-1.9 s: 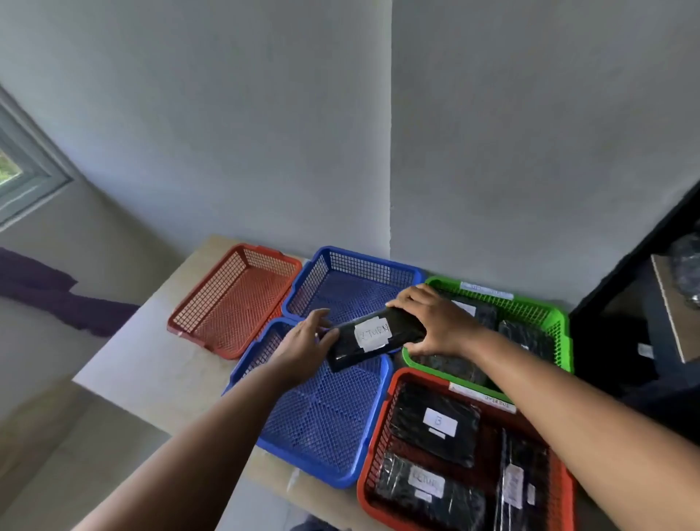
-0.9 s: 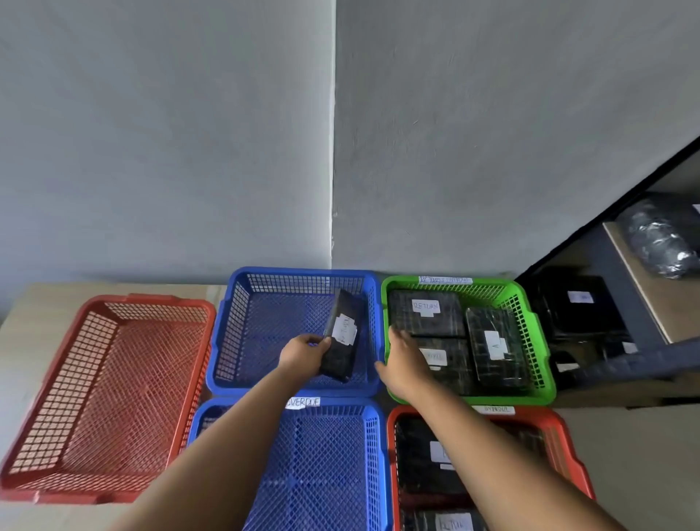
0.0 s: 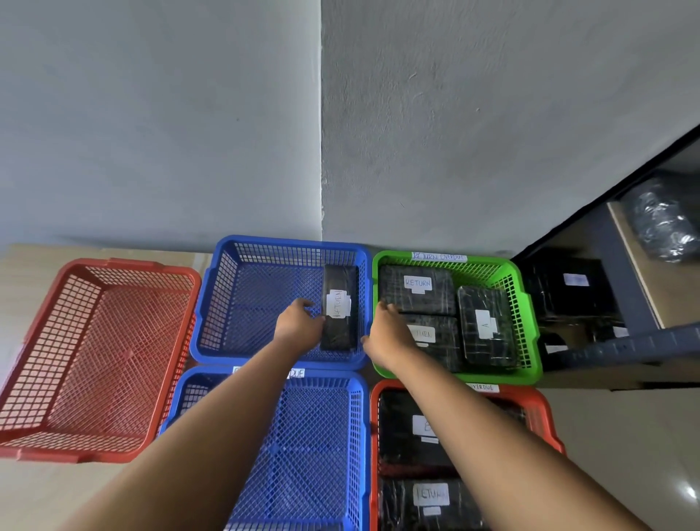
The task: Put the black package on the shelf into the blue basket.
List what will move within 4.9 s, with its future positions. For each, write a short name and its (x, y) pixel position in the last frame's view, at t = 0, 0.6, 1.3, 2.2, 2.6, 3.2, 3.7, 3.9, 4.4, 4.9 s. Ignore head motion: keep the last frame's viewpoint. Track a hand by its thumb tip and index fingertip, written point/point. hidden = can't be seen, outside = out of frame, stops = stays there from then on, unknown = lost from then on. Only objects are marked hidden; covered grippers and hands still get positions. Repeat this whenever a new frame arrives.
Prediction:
large thick black package: (665, 219) (665, 219) (665, 219) (665, 219) (665, 219) (665, 219) (665, 219) (669, 217) (678, 219) outside
left hand: (323, 315)/(309, 303) (344, 377)/(347, 365) (477, 486)/(475, 482) outside outside outside outside outside outside outside
right hand: (368, 337)/(385, 296) (398, 347)/(407, 310) (531, 424)/(552, 379) outside outside outside outside outside outside outside

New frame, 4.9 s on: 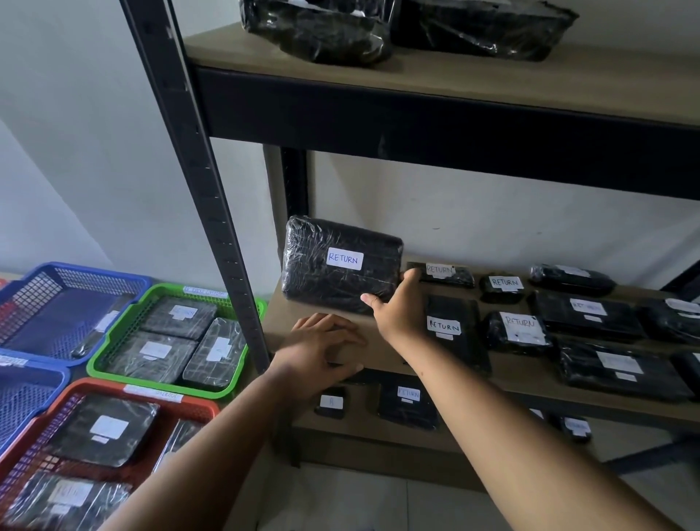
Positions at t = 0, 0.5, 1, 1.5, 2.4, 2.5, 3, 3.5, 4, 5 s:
flat square black package: (451, 334) (451, 334) (451, 334) (446, 334) (449, 327) (451, 327) (450, 324) (453, 323) (429, 328) (34, 525)
left hand: (361, 363)/(364, 337) (360, 363)/(362, 338) (362, 362)/(363, 337) (395, 367)/(386, 331) (420, 373)/(400, 326) (421, 373)/(400, 327) (420, 363)/(398, 330) (420, 366)/(400, 328) (358, 391)/(346, 375) outside
right hand: (365, 297)/(396, 284) (364, 285)/(394, 274) (373, 269)/(399, 255) (442, 351)/(445, 287) (457, 376)/(471, 280) (457, 377)/(472, 281) (455, 323)/(473, 266) (486, 290)/(479, 281) (470, 289)/(463, 295) (93, 443)/(76, 449)

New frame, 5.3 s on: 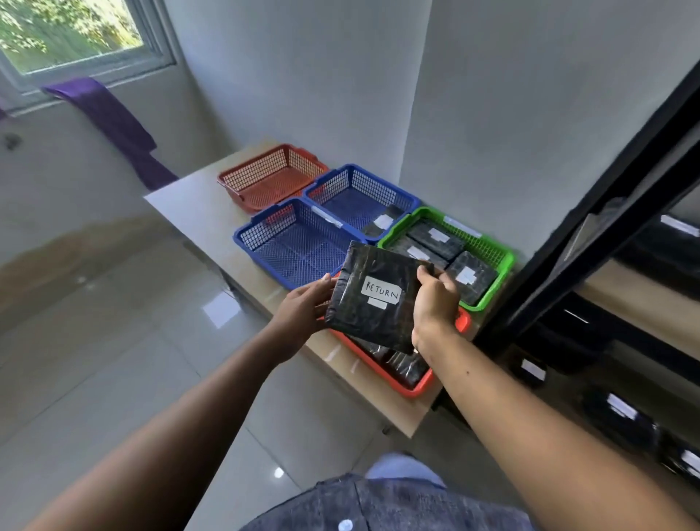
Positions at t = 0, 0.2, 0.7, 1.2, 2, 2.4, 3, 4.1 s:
flat square black package: (377, 297) (365, 281) (323, 232) (323, 193) (349, 190) (351, 190) (353, 198) (354, 197)
left hand: (330, 278)/(345, 287) (326, 263)/(341, 274) (296, 214)/(305, 221) (301, 180)/(307, 186) (341, 176)/(341, 181) (343, 196)/(342, 178) (339, 213)/(359, 193) (333, 209)/(357, 199)
right hand: (417, 271)/(413, 269) (403, 257)/(400, 255) (355, 219)/(353, 215) (360, 207)/(363, 202) (350, 222)/(387, 225) (350, 222)/(384, 226) stops

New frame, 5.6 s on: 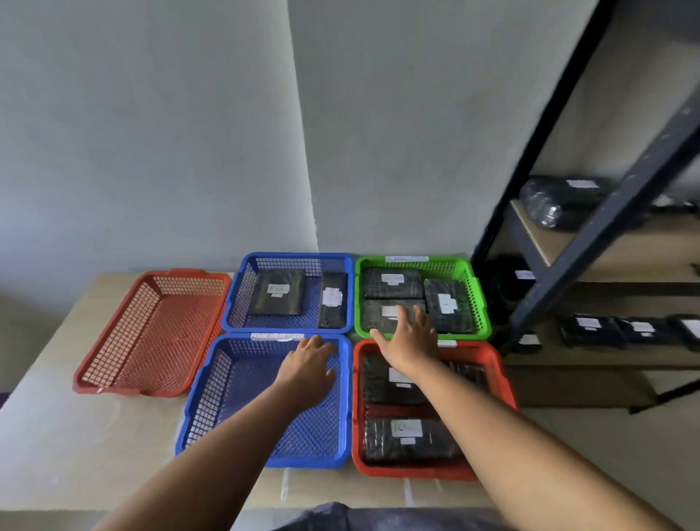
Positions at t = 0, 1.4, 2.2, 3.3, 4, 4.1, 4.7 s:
slim small black package: (667, 203) (667, 203) (667, 203) (643, 201) (678, 191) (691, 196) outside
left hand: (335, 369)/(336, 348) outside outside outside/(695, 253) outside/(698, 255) outside/(695, 256) outside
right hand: (371, 327)/(400, 305) outside outside (662, 211)/(654, 194) outside/(695, 190) outside outside

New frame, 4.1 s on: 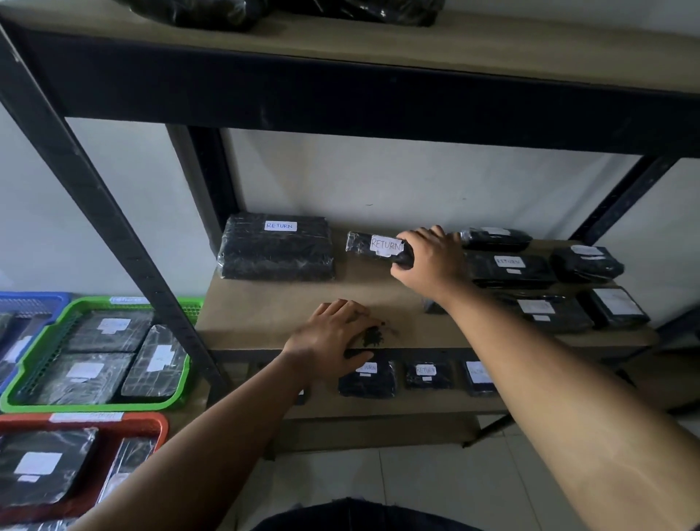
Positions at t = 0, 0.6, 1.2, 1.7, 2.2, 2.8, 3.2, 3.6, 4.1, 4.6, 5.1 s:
slim small black package: (380, 247) (391, 306) (302, 461) (5, 528) outside outside outside outside outside outside (2, 340)
left hand: (371, 351)/(375, 318) (338, 385)/(347, 371) outside outside outside outside outside outside outside outside outside
right hand: (399, 266)/(403, 245) (410, 331)/(421, 298) (324, 509)/(332, 442) outside/(26, 503) outside outside outside outside/(37, 324) (28, 352)/(62, 338) (35, 356)/(65, 343) (37, 356)/(65, 344)

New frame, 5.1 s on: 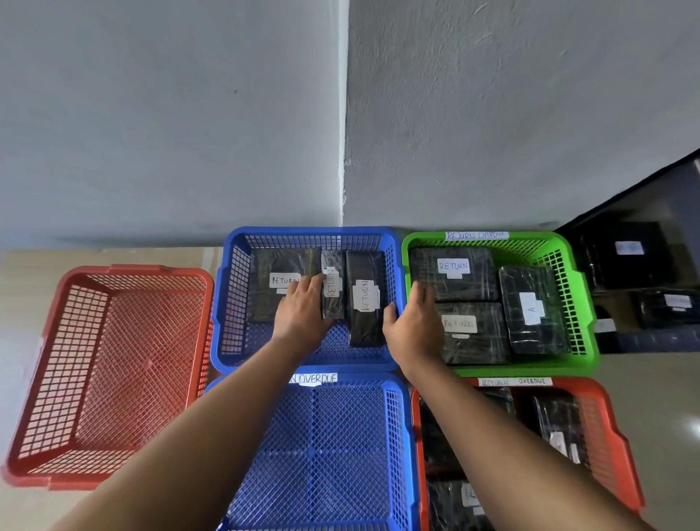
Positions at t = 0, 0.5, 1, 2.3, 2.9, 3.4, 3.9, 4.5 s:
left hand: (336, 320)/(320, 273) (328, 327)/(313, 277) (344, 347)/(325, 307) outside outside outside outside outside
right hand: (393, 307)/(414, 292) (392, 309)/(412, 294) (405, 317)/(433, 283) outside outside outside outside outside

